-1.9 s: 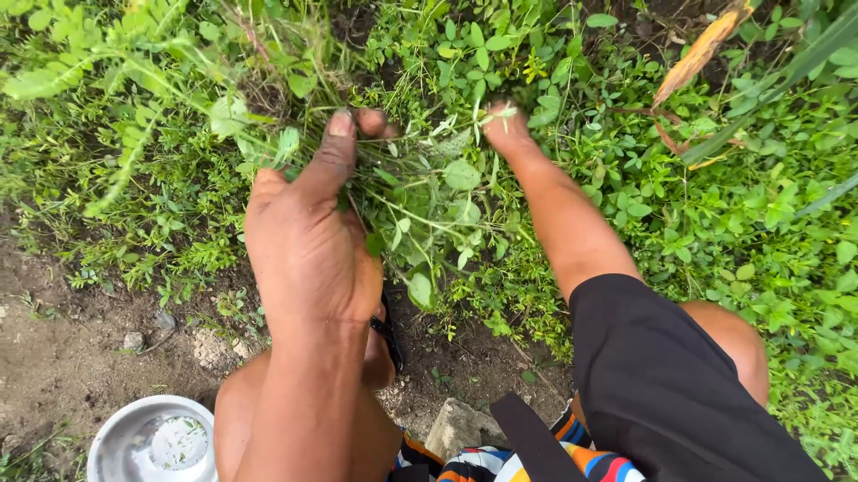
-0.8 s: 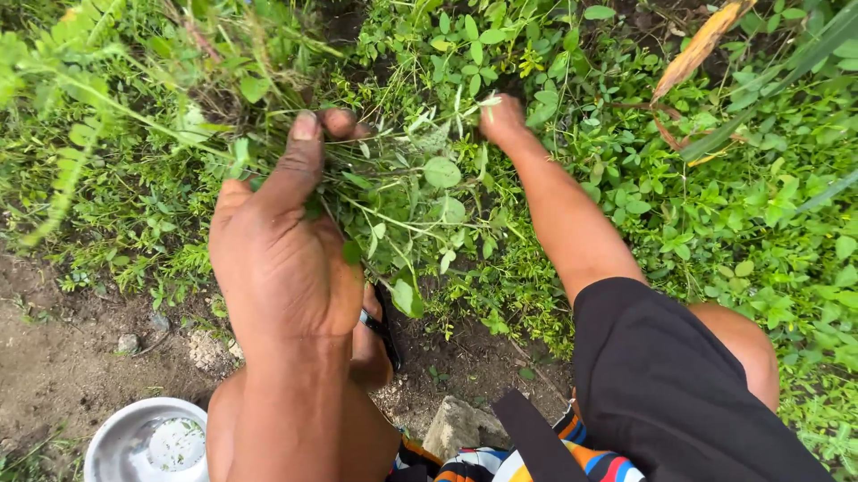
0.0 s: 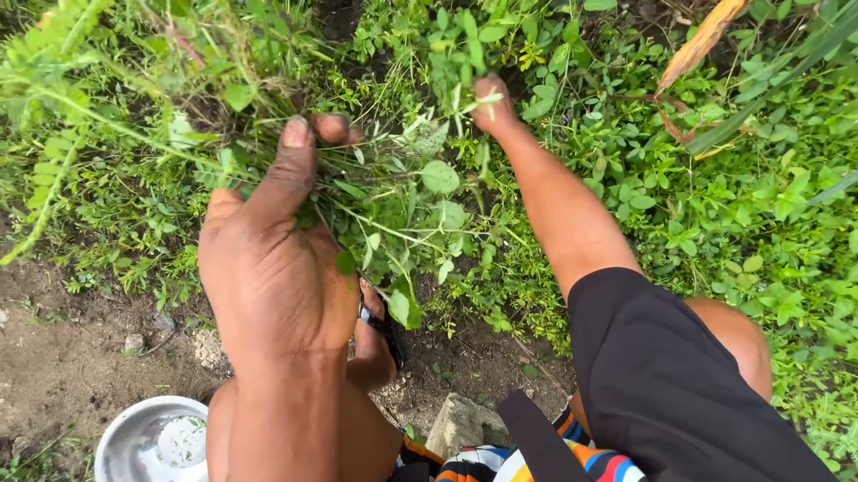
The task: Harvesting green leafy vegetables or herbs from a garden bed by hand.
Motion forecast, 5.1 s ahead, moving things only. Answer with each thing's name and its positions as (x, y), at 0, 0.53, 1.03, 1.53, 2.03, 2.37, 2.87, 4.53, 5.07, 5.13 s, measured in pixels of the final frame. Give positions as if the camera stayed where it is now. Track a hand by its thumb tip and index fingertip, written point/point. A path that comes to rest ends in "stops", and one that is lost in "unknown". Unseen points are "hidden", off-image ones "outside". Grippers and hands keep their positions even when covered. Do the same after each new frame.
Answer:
bunch of leafy green plants: (308, 145) (308, 130) (317, 130) (308, 140) (330, 150) (447, 196) (481, 242) (383, 234) (319, 225) (306, 218)
leafy green sprig: (469, 47) (465, 31) (469, 36) (474, 55) (629, 395) hidden hidden hidden hidden hidden
left hand: (286, 131)/(294, 124) (292, 114)/(293, 106) (302, 110)/(301, 105) (289, 113)/(278, 110) (314, 111)/(288, 92) (445, 162)/(422, 144) (497, 251)/(488, 235) (374, 221)/(380, 221) (293, 205)/(314, 201) (277, 207)/(295, 202)
right hand: (479, 102)/(473, 94) (467, 111)/(463, 109) (478, 106)/(477, 114) (495, 124)/(492, 128) (550, 186)/(555, 172) (592, 227)/(624, 187) (550, 286)/(557, 266) (486, 225)/(490, 209) (453, 234)/(459, 189) (438, 247)/(445, 202)

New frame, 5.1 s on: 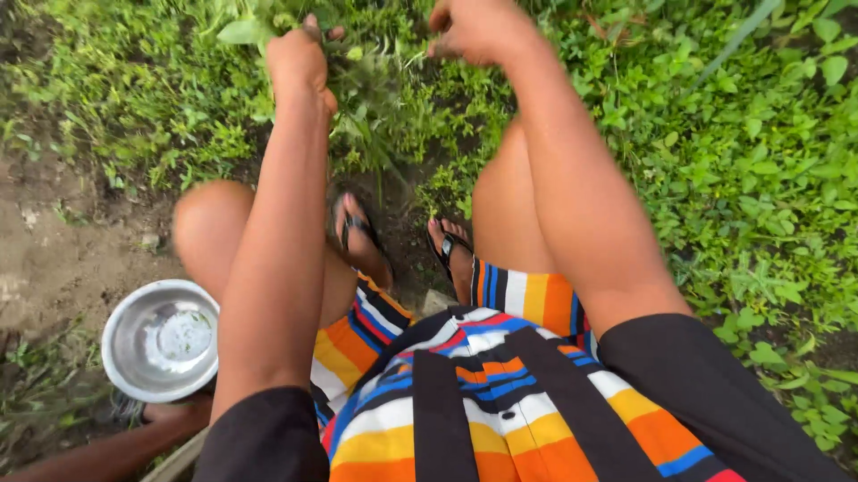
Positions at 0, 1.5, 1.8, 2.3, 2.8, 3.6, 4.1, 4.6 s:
bunch of leafy green plants: (326, 43) outside (311, 2) (342, 22) (353, 22) (349, 11) (330, 10) (328, 11)
left hand: (306, 21)/(318, 30) outside outside (345, 7)/(352, 14) (363, 13)/(373, 23) (359, 7)/(367, 9) (340, 2)/(354, 10) (337, 12)/(355, 31)
right hand: (427, 61)/(433, 30) outside (369, 11)/(365, 10) (399, 48)/(416, 41) (406, 54)/(427, 50) outside outside outside

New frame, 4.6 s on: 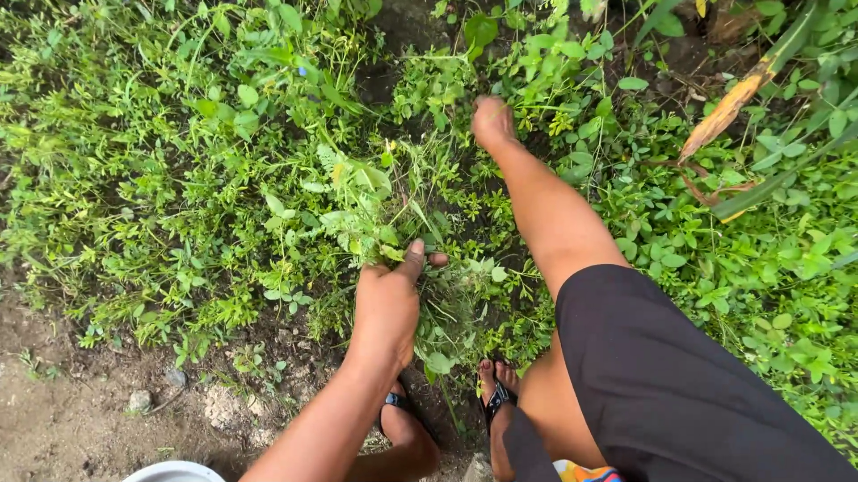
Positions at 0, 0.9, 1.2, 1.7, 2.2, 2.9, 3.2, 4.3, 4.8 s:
bunch of leafy green plants: (406, 241) (388, 245) (374, 238) (285, 237) (295, 243) (372, 258) (366, 253) stops
left hand: (418, 243)/(438, 262) (405, 252)/(424, 259) (391, 234)/(396, 225) (310, 231)/(309, 216) (321, 232)/(302, 213) (404, 257)/(407, 250) (397, 255)/(402, 251) (385, 253)/(387, 247) (390, 253)/(394, 253)
right hand: (483, 114)/(477, 109) (482, 106)/(481, 104) (478, 81)/(478, 82) (293, 200)/(293, 200) (300, 220)/(296, 213) (520, 109)/(513, 116) (521, 119)/(519, 121) (510, 131)/(512, 135) (510, 147)/(510, 146)

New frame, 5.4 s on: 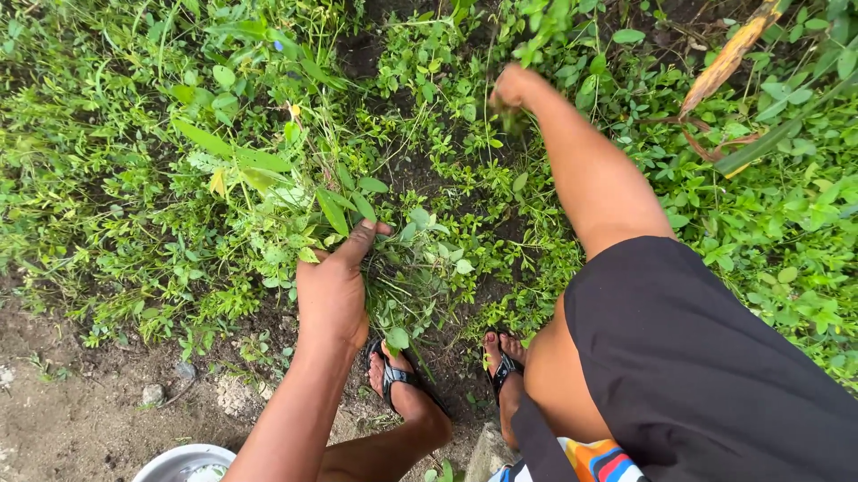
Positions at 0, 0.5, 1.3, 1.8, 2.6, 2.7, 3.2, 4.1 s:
bunch of leafy green plants: (342, 222) (344, 225) (355, 234) (365, 232) (310, 214) (306, 217) (316, 229) (325, 225)
left hand: (368, 224)/(374, 223) (371, 226)/(376, 223) (377, 235)/(378, 224) (397, 234)/(400, 228) (321, 205)/(328, 198) (305, 200)/(323, 195) (329, 215)/(330, 205) (350, 231)/(353, 221)
right hand: (502, 95)/(495, 101) (494, 119)/(494, 122) (509, 111)/(508, 116) (515, 149)/(517, 142) (362, 175)/(362, 159) (357, 197)/(351, 188) (358, 251)/(351, 228) (435, 33)/(435, 44)

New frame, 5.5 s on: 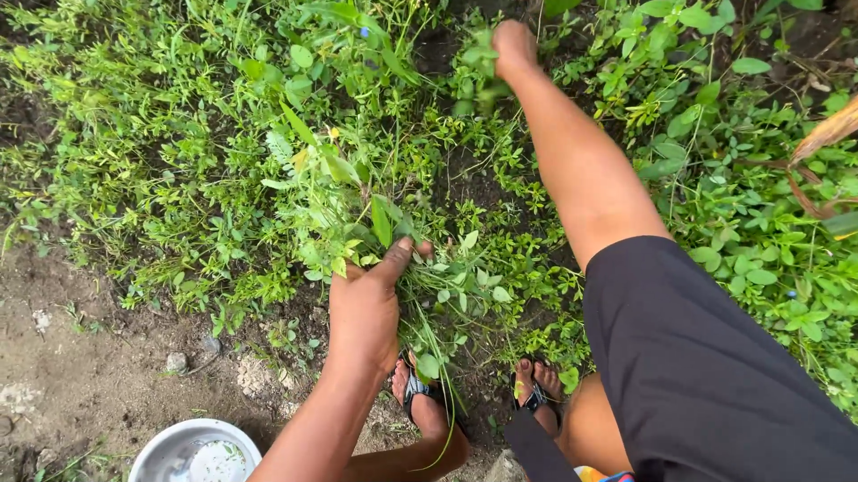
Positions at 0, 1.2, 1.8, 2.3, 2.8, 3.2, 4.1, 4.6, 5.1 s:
bunch of leafy green plants: (382, 234) (386, 235) (390, 224) (389, 228) (381, 227) (367, 222) (383, 220) (381, 223) (366, 217)
thin green stem with root: (479, 67) (469, 28) (464, 40) (474, 36) outside (396, 194) hidden hidden hidden
left hand: (405, 243)/(410, 235) (410, 240)/(413, 230) (414, 233)/(416, 222) (412, 234)/(415, 225) (402, 231)/(401, 217) (365, 204)/(381, 199) (401, 220)/(400, 232) (402, 228)/(406, 231) (383, 216)/(378, 205)
right hand: (500, 31)/(494, 40) (487, 21)/(477, 20) (479, 58)/(473, 54) (487, 50)/(487, 48) (477, 9)/(482, 4) (401, 214)/(396, 205) (532, 57)/(523, 60) (520, 37)/(520, 49) (410, 142)/(420, 153)

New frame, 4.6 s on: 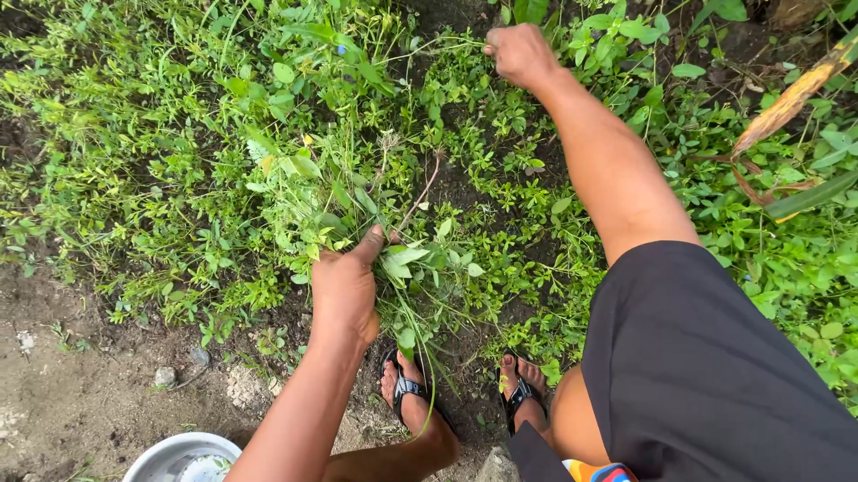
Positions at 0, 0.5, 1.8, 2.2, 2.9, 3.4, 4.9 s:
bunch of leafy green plants: (359, 225) (345, 220) (306, 229) (309, 226) (305, 227) (309, 225) (431, 195)
leafy sprig with blue flower: (339, 51) (339, 51) (339, 51) (339, 51) (330, 75) (354, 85) (633, 248)
left hand: (379, 228)/(384, 232) (361, 219)/(358, 209) (323, 228)/(310, 212) (328, 224)/(307, 212) (328, 225)/(317, 213) (334, 224)/(332, 218) (458, 198)/(444, 178)
right hand: (492, 48)/(493, 59) (387, 148)/(398, 159) (380, 121)/(379, 113) (359, 28)/(362, 29) (358, 116)/(344, 95) (393, 84)/(395, 86) (602, 270)/(605, 274)

